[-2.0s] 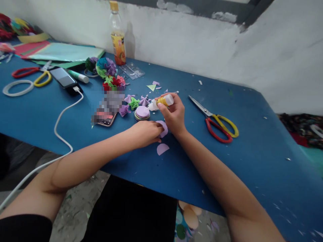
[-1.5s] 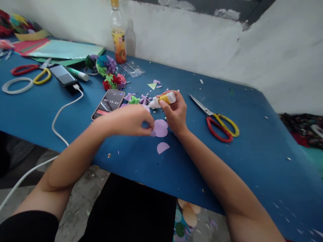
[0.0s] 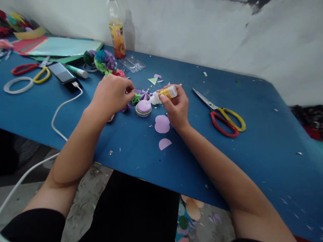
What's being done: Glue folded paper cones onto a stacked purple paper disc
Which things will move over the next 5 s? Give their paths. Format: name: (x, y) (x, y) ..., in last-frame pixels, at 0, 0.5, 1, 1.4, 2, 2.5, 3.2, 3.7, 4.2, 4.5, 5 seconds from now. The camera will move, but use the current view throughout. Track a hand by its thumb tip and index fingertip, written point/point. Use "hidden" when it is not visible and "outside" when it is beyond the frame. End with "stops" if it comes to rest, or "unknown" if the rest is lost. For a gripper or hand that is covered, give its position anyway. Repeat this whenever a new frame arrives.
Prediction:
purple paper circle: (129, 92) (130, 92) (130, 93) (131, 94) (134, 96) (145, 105) (145, 106) (144, 105) (144, 105) (144, 105) hidden
purple paper circle: hidden hidden hidden hidden hidden hidden hidden (163, 123) (156, 127) (129, 91) (144, 104)
left hand: (133, 90)/(132, 91) (134, 90)/(132, 91) (133, 91)/(133, 91) (134, 90)/(133, 91) (137, 92)/(135, 93) (142, 104)/(141, 105) (141, 108)/(139, 110) (157, 134)/(160, 128) (154, 128)/(154, 132) (136, 90)/(136, 92) (141, 103)/(141, 106)
right hand: (161, 94)/(164, 90) (156, 97)/(161, 92) (156, 98)/(161, 92) (155, 99)/(160, 92) (155, 99)/(160, 92) (165, 92)/(167, 88) stops

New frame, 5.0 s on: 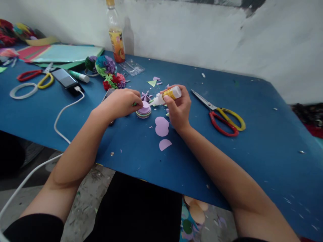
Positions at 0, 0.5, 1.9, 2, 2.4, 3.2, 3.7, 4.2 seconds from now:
white glue bottle with yellow label: (168, 95) (165, 95) (158, 101) (159, 100) stops
left hand: (141, 105)/(141, 108) (140, 109)/(141, 112) (142, 114)/(138, 114) (142, 114)/(138, 114) (143, 111)/(143, 105) stops
right hand: (165, 94)/(166, 90) (160, 96)/(163, 90) (153, 105)/(156, 97) (154, 104)/(156, 97) stops

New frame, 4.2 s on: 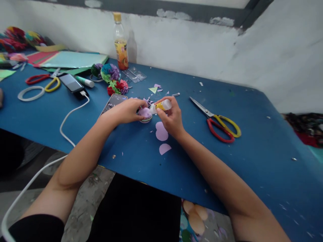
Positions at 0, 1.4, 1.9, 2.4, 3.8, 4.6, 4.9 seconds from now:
purple paper circle: hidden (163, 138) (159, 140) hidden (145, 112) stops
left hand: (144, 116)/(146, 110) (160, 141)/(163, 139) (152, 134)/(153, 135) unknown

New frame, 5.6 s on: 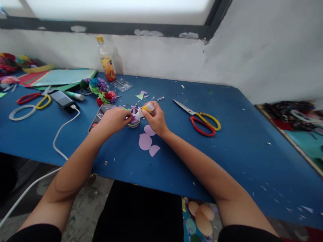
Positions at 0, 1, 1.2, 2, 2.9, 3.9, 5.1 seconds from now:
purple paper circle: hidden hidden hidden hidden (145, 141) (141, 122) (126, 107)
left hand: (131, 117)/(130, 118) (133, 122)/(132, 122) (133, 121)/(132, 122) (129, 121)/(130, 116) (146, 137)/(148, 131) (145, 133)/(143, 132) (126, 106)/(124, 107)
right hand: (142, 110)/(145, 106) (146, 107)/(149, 105) (148, 107)/(151, 104) (143, 110)/(146, 105) stops

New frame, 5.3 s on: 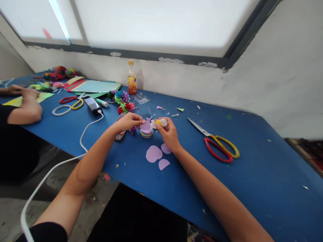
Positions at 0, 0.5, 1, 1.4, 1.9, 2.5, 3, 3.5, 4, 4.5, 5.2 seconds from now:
purple paper circle: hidden hidden hidden hidden hidden hidden hidden hidden hidden (152, 155) (146, 140)
left hand: (145, 123)/(144, 125) (146, 124)/(144, 127) (147, 125)/(146, 126) (147, 125)/(145, 127) (145, 125)/(144, 127) (144, 125)/(145, 125) (143, 126)/(145, 126) (143, 125)/(144, 126) (142, 125)/(145, 124) (149, 160)/(153, 153) (144, 138)/(145, 140)

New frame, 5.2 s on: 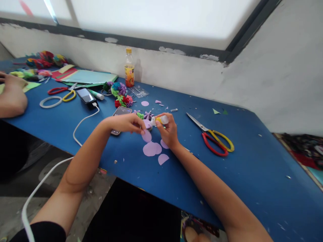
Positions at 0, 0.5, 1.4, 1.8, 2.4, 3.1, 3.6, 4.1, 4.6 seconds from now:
purple paper circle: (146, 135) (144, 121) (146, 124) stops
purple paper circle: hidden hidden hidden hidden (149, 149) (149, 142) (144, 115) stops
left hand: (143, 133)/(145, 135) (141, 119)/(142, 118) (143, 120)/(143, 120) (143, 119)/(142, 120) (149, 153)/(152, 146) (149, 147)/(150, 144) (142, 114)/(142, 114) stops

